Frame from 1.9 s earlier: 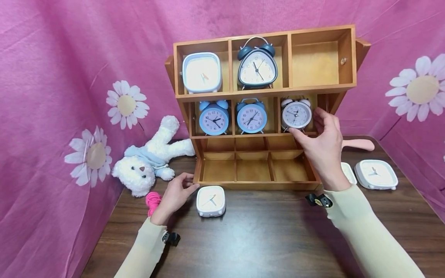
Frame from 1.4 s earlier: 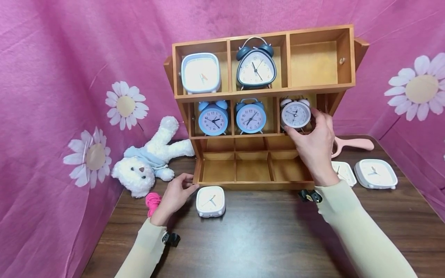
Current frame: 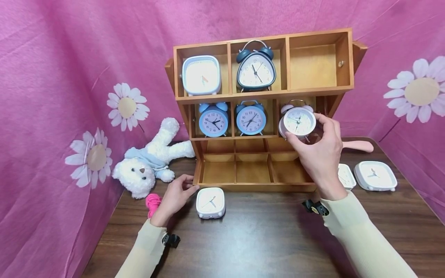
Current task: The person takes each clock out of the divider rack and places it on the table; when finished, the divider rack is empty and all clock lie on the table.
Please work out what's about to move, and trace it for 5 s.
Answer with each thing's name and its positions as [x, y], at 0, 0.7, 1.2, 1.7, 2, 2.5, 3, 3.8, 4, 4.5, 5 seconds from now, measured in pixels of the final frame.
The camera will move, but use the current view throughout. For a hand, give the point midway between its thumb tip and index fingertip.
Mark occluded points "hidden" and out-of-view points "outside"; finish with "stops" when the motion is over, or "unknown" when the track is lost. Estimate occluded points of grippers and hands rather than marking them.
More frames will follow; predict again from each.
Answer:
white twin-bell alarm clock: [298, 122] [288, 138] [278, 153] [264, 169] [257, 178] [250, 192] [247, 202] [245, 205] [243, 206] stops
right hand: [306, 124] [297, 142] [287, 156] [272, 173] [265, 182] [257, 195] [253, 206] [251, 211] [250, 211] [248, 211] [250, 202]

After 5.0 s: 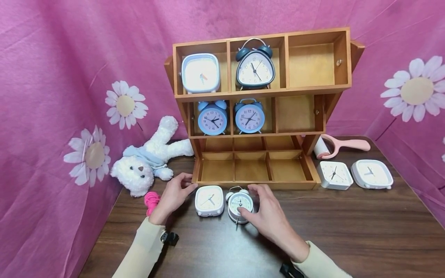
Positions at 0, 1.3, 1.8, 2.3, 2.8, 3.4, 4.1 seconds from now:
right hand: [248, 200] [255, 147] [259, 129] [258, 123] [256, 118] stops

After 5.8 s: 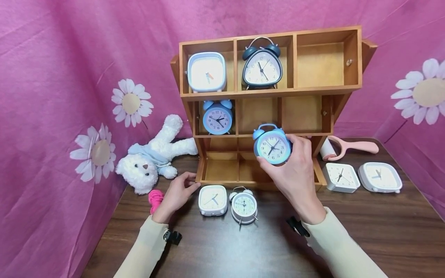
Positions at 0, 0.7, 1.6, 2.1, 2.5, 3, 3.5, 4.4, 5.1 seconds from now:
blue twin-bell alarm clock: [272, 148] [279, 170] [281, 200] [277, 210] [275, 211] [274, 211] [275, 210] [272, 208] [272, 208]
right hand: [279, 148] [284, 172] [286, 202] [283, 213] [282, 213] [281, 213] [283, 201] [266, 186] [239, 157]

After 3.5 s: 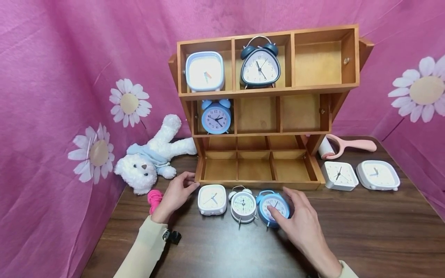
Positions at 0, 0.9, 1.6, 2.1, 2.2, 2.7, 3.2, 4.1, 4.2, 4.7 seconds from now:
right hand: [282, 200] [265, 185] [238, 156] [227, 138] [226, 133] [225, 125] [219, 121] [215, 116] stops

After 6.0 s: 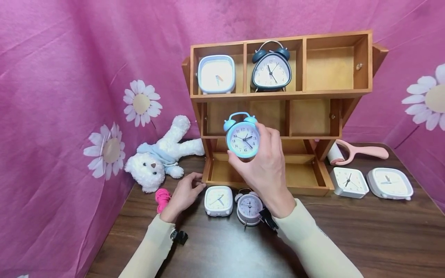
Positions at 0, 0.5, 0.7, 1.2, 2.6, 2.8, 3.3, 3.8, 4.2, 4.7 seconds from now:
blue twin-bell alarm clock: [243, 140] [269, 153] [277, 157] [303, 172] [316, 212] [314, 214] stops
right hand: [246, 139] [273, 153] [282, 158] [309, 172] [325, 215] [322, 216] stops

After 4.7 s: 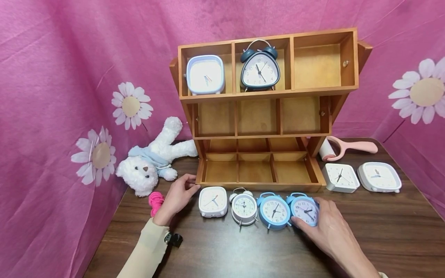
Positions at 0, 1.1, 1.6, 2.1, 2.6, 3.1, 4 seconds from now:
right hand: [312, 211] [302, 187] [295, 151] [282, 98] [269, 71] [262, 65] [262, 63]

